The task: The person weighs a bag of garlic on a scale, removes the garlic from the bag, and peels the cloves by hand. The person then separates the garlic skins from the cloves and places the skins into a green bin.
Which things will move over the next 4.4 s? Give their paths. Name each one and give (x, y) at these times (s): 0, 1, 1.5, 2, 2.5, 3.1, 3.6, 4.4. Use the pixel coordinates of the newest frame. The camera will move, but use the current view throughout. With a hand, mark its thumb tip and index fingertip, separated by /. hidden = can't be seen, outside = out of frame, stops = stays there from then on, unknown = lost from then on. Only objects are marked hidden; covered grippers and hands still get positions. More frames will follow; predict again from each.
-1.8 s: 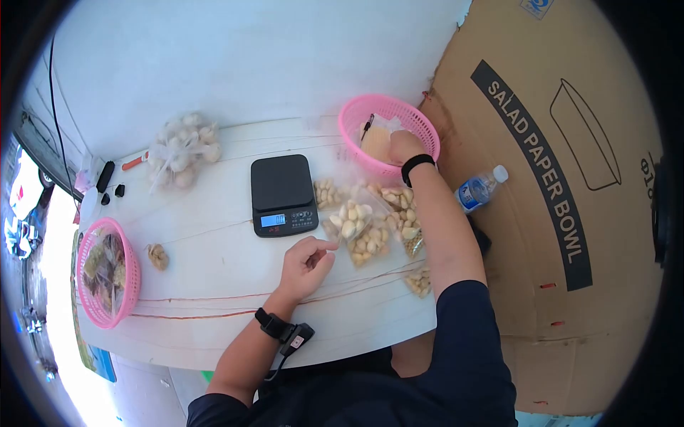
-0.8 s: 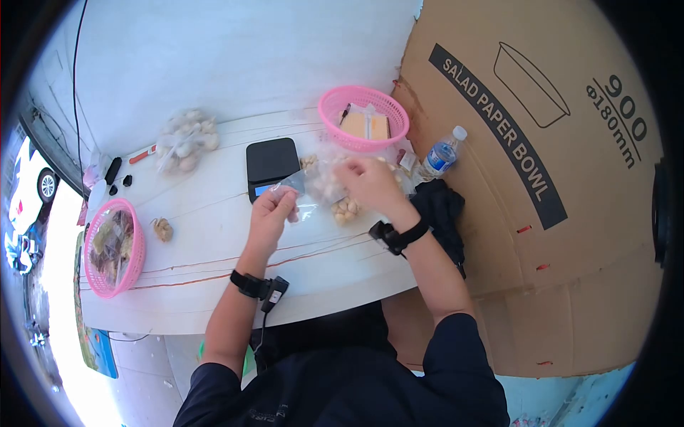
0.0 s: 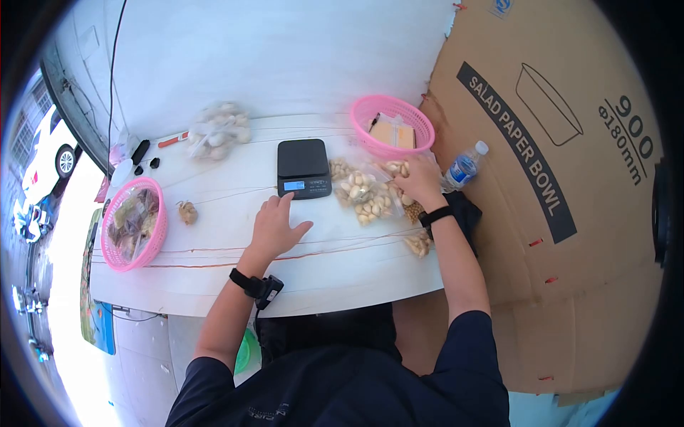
small clear bag of garlic cloves: (398, 169) (303, 155) (303, 147) stops
left hand: (305, 223)/(290, 195) (296, 142)/(293, 156) (293, 141)/(275, 139) (256, 169)/(257, 171) (255, 181)/(258, 181) (277, 173)/(273, 167) (286, 175)/(281, 166) (296, 158)/(302, 135)
right hand: (398, 176)/(403, 163) (334, 185)/(332, 190) (332, 194)/(333, 199) (335, 193)/(336, 200) stops

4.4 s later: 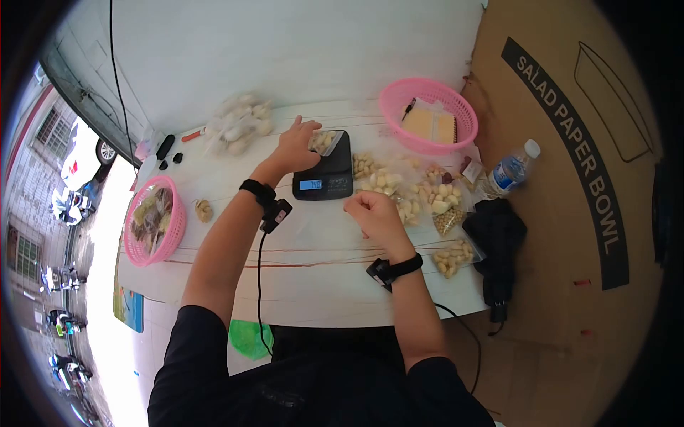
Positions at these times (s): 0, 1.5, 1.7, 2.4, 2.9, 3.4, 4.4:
small clear bag of garlic cloves: (324, 142) (407, 125) (407, 125) (407, 125) (407, 125) (407, 125) hidden
small empty clear zip bag: (310, 225) hidden hidden hidden hidden (354, 228) hidden
left hand: (312, 153)/(319, 127) (391, 113)/(383, 110) (391, 161)/(383, 143) (412, 174)/(405, 140) (345, 196)/(345, 182) (353, 246)/(351, 226) (207, 206)/(194, 186)
right hand: (347, 202)/(350, 212) (347, 207)/(350, 213) (346, 211)/(348, 214) (359, 208)/(359, 217) (369, 191)/(366, 199) (385, 180)/(377, 187) (377, 182)/(371, 190)

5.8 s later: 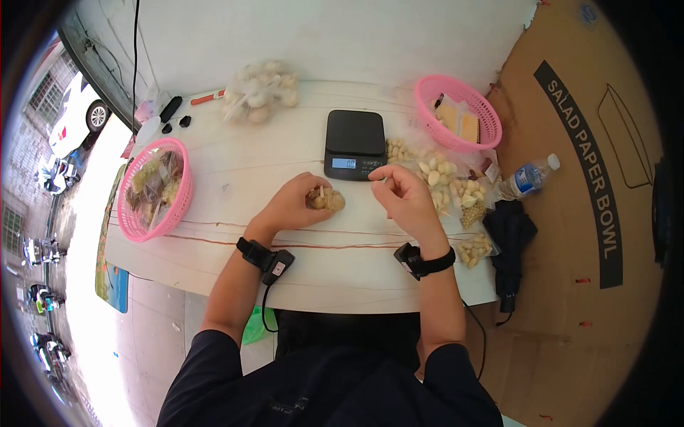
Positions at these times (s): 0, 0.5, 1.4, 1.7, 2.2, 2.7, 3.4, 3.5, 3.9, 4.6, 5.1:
brownish garlic bulb: (327, 200) (323, 194) (315, 210) (315, 199) (320, 194) (325, 200) (325, 201) (325, 201) (324, 198) (318, 188) (322, 186)
left hand: (329, 216)/(328, 189) (334, 212)/(327, 188) (322, 185)/(340, 202) (314, 175)/(331, 192) (323, 181)/(329, 186) (325, 181)/(334, 188) (325, 182)/(335, 187) (325, 182)/(335, 187) (318, 177)/(333, 183) (306, 169)/(325, 172) (312, 176)/(331, 171)
right hand: (376, 186)/(374, 180) (343, 192)/(341, 189) (331, 196)/(331, 192) (335, 200)/(347, 201) (327, 209)/(343, 206) (332, 210)/(344, 208) (337, 204)/(342, 204) (338, 204)/(341, 204) (347, 194)/(345, 199) (346, 208)/(355, 217) (340, 197)/(345, 206)

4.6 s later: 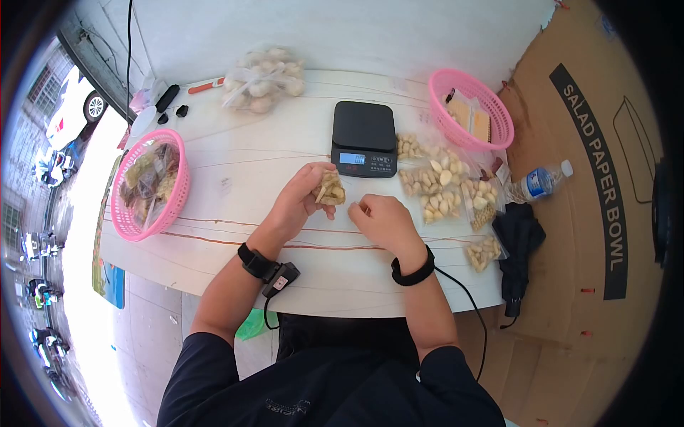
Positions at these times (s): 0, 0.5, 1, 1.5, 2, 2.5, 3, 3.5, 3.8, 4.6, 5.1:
left hand: (315, 166)/(334, 169) (321, 174)/(341, 168) (321, 174)/(341, 168) (319, 169)/(340, 171) (326, 173)/(341, 186) (327, 173)/(344, 185) (326, 175)/(342, 185) (325, 175)/(342, 184) (324, 173)/(345, 184) (317, 167)/(338, 173) (313, 168)/(335, 175)
right hand: (355, 208)/(364, 217) (350, 198)/(355, 206) (347, 212)/(352, 207) (345, 210)/(354, 196) (342, 212)/(353, 199) (343, 213)/(351, 201) (343, 211)/(351, 203) (344, 208)/(350, 202) (352, 202)/(353, 196) (361, 210)/(368, 195) (368, 212)/(371, 197)

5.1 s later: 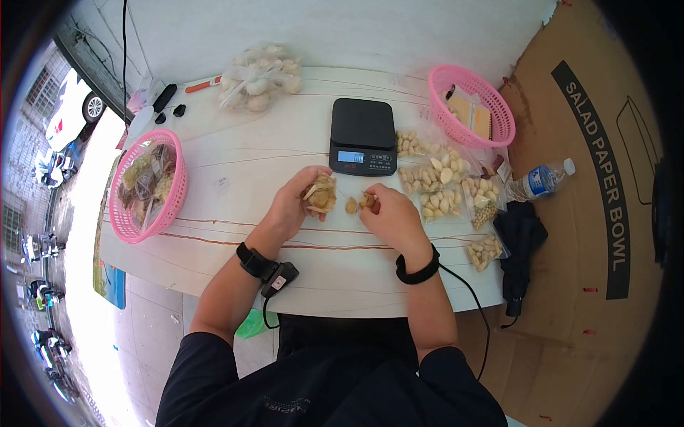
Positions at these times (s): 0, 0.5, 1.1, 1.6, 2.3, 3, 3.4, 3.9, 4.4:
brownish garlic bulb: (320, 194) (321, 203) (324, 211) (334, 200) stops
unpeeled garlic clove: (368, 201) (353, 201) hidden hidden hidden hidden hidden hidden hidden
left hand: (311, 168)/(333, 174) (314, 168)/(337, 182) (324, 175)/(348, 196) (327, 179)/(342, 184) (336, 193)/(343, 184) (345, 200)/(348, 197) (341, 199)/(344, 195) (340, 194)/(344, 194) (337, 192)/(343, 191)
right hand: (367, 211)/(371, 196) (360, 197)/(361, 177) (339, 213)/(337, 192) (347, 203)/(354, 191) (347, 201)/(348, 205) (345, 206)/(346, 211) (345, 204)/(347, 209) (347, 201)/(346, 208) (346, 207)/(350, 209)

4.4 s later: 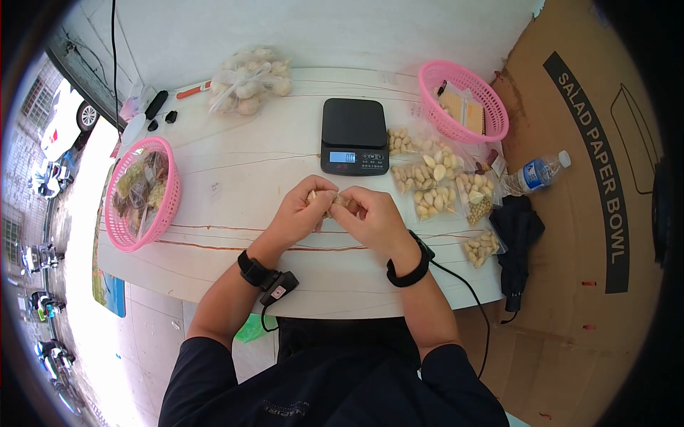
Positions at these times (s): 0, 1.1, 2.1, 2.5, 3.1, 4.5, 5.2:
unpeeled garlic clove: hidden hidden hidden hidden (342, 199) (374, 176) (342, 203)
left hand: (329, 193)/(335, 192) (331, 199)/(336, 199) (321, 185)/(335, 192) (315, 183)/(332, 191) (312, 179)/(330, 188) (302, 176)/(322, 188) (299, 173)/(319, 183)
right hand: (338, 208)/(342, 210) (335, 208)/(343, 215) (349, 196)/(343, 211) (350, 194)/(346, 197) (338, 209)/(340, 189) (367, 178)/(365, 172) (343, 210)/(348, 201)

